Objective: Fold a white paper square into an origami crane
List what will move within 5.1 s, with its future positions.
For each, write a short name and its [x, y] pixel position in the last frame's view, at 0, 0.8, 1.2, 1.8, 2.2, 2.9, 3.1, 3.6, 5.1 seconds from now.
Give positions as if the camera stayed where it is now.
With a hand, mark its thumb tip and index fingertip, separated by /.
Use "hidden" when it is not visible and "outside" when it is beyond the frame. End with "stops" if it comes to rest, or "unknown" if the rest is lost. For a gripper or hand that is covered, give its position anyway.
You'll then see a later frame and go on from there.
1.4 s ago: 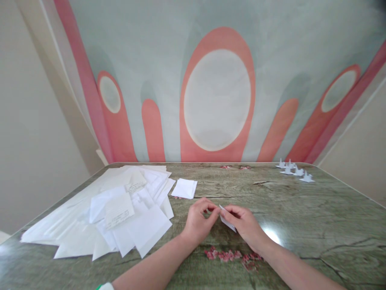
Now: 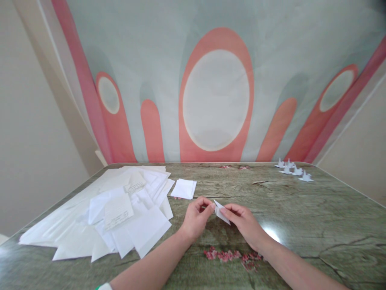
white origami crane: [221, 212] [218, 207] [215, 203] [220, 210] [219, 210] [218, 212] [218, 212] [220, 215] [219, 211]
left hand: [216, 205]/[213, 210] [217, 206]/[214, 213] [213, 202]/[210, 209] [223, 219]/[225, 203] [220, 210]/[221, 212] [220, 208]/[223, 213] [220, 209]/[223, 215] [222, 212]/[225, 216] [221, 211]/[218, 212]
right hand: [222, 210]/[221, 217] [220, 212]/[224, 224] [222, 211]/[223, 220] [225, 211]/[219, 213] [224, 209]/[220, 214] [227, 211]/[220, 206] [226, 212]/[221, 206] [227, 212]/[224, 211] [221, 214]/[223, 220]

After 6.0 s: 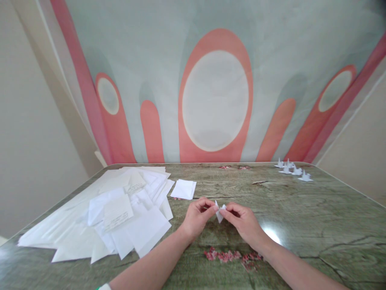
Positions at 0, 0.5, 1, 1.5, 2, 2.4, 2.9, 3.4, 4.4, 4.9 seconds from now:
left hand: [219, 208]/[217, 211] [219, 209]/[216, 211] [224, 213]/[220, 214] [224, 213]/[217, 217] [220, 209]/[220, 216] [222, 213]/[218, 218] [220, 211]/[217, 216] [216, 207]/[214, 204] [215, 211]/[219, 207] [217, 218]/[221, 216]
right hand: [223, 211]/[226, 220] [223, 210]/[227, 220] [222, 211]/[223, 219] [222, 211]/[224, 219] [224, 208]/[224, 215] [222, 210]/[222, 217] [223, 211]/[226, 220] [224, 209]/[226, 218] [228, 215]/[223, 209] [225, 217]/[220, 220]

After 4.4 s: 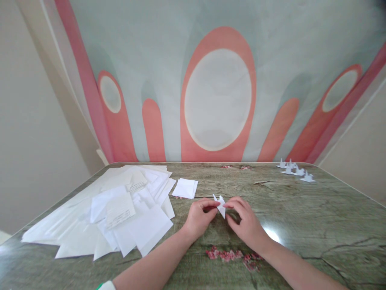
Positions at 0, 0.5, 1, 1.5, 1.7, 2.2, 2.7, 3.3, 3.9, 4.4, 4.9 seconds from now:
white origami crane: [221, 206] [221, 211] [222, 213] [222, 213] [222, 213] [223, 213] [223, 214] [223, 215] [223, 216] [223, 215] [222, 212]
left hand: [217, 210]/[221, 206] [219, 217]/[223, 215] [221, 219]/[223, 219] [223, 220]/[223, 220] [224, 221]/[223, 220] [222, 219]/[223, 219] [222, 213]/[221, 216] [221, 213]/[220, 210] [222, 214]/[221, 214] [221, 213]/[221, 214] [221, 223]/[222, 224]
right hand: [230, 215]/[225, 209] [227, 216]/[222, 219] [229, 219]/[224, 220] [229, 221]/[222, 220] [229, 221]/[223, 220] [229, 216]/[224, 217] [229, 213]/[227, 217] [228, 212]/[228, 216] [227, 213]/[226, 214] [234, 223]/[224, 218] [233, 222]/[225, 221]

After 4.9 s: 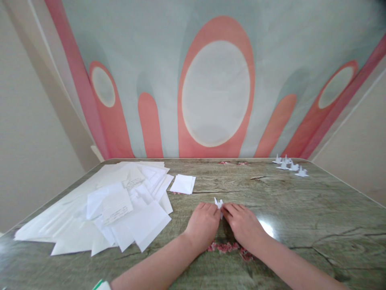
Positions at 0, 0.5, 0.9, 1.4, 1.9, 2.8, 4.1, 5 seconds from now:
white origami crane: [219, 207] [219, 207] [219, 205] [220, 207] [221, 207] [220, 208] [218, 199] [222, 207]
left hand: [219, 218]/[219, 218] [216, 220]/[219, 214] [217, 220]/[220, 210] [218, 218]/[221, 209] [216, 218]/[222, 210] [223, 221]/[223, 208] [214, 198]/[216, 201] [218, 212]/[223, 208]
right hand: [230, 216]/[223, 215] [230, 215]/[223, 214] [230, 216]/[223, 213] [232, 212]/[223, 213] [227, 207]/[227, 207] [229, 205]/[226, 203] [226, 204]/[228, 195] [225, 205]/[225, 210]

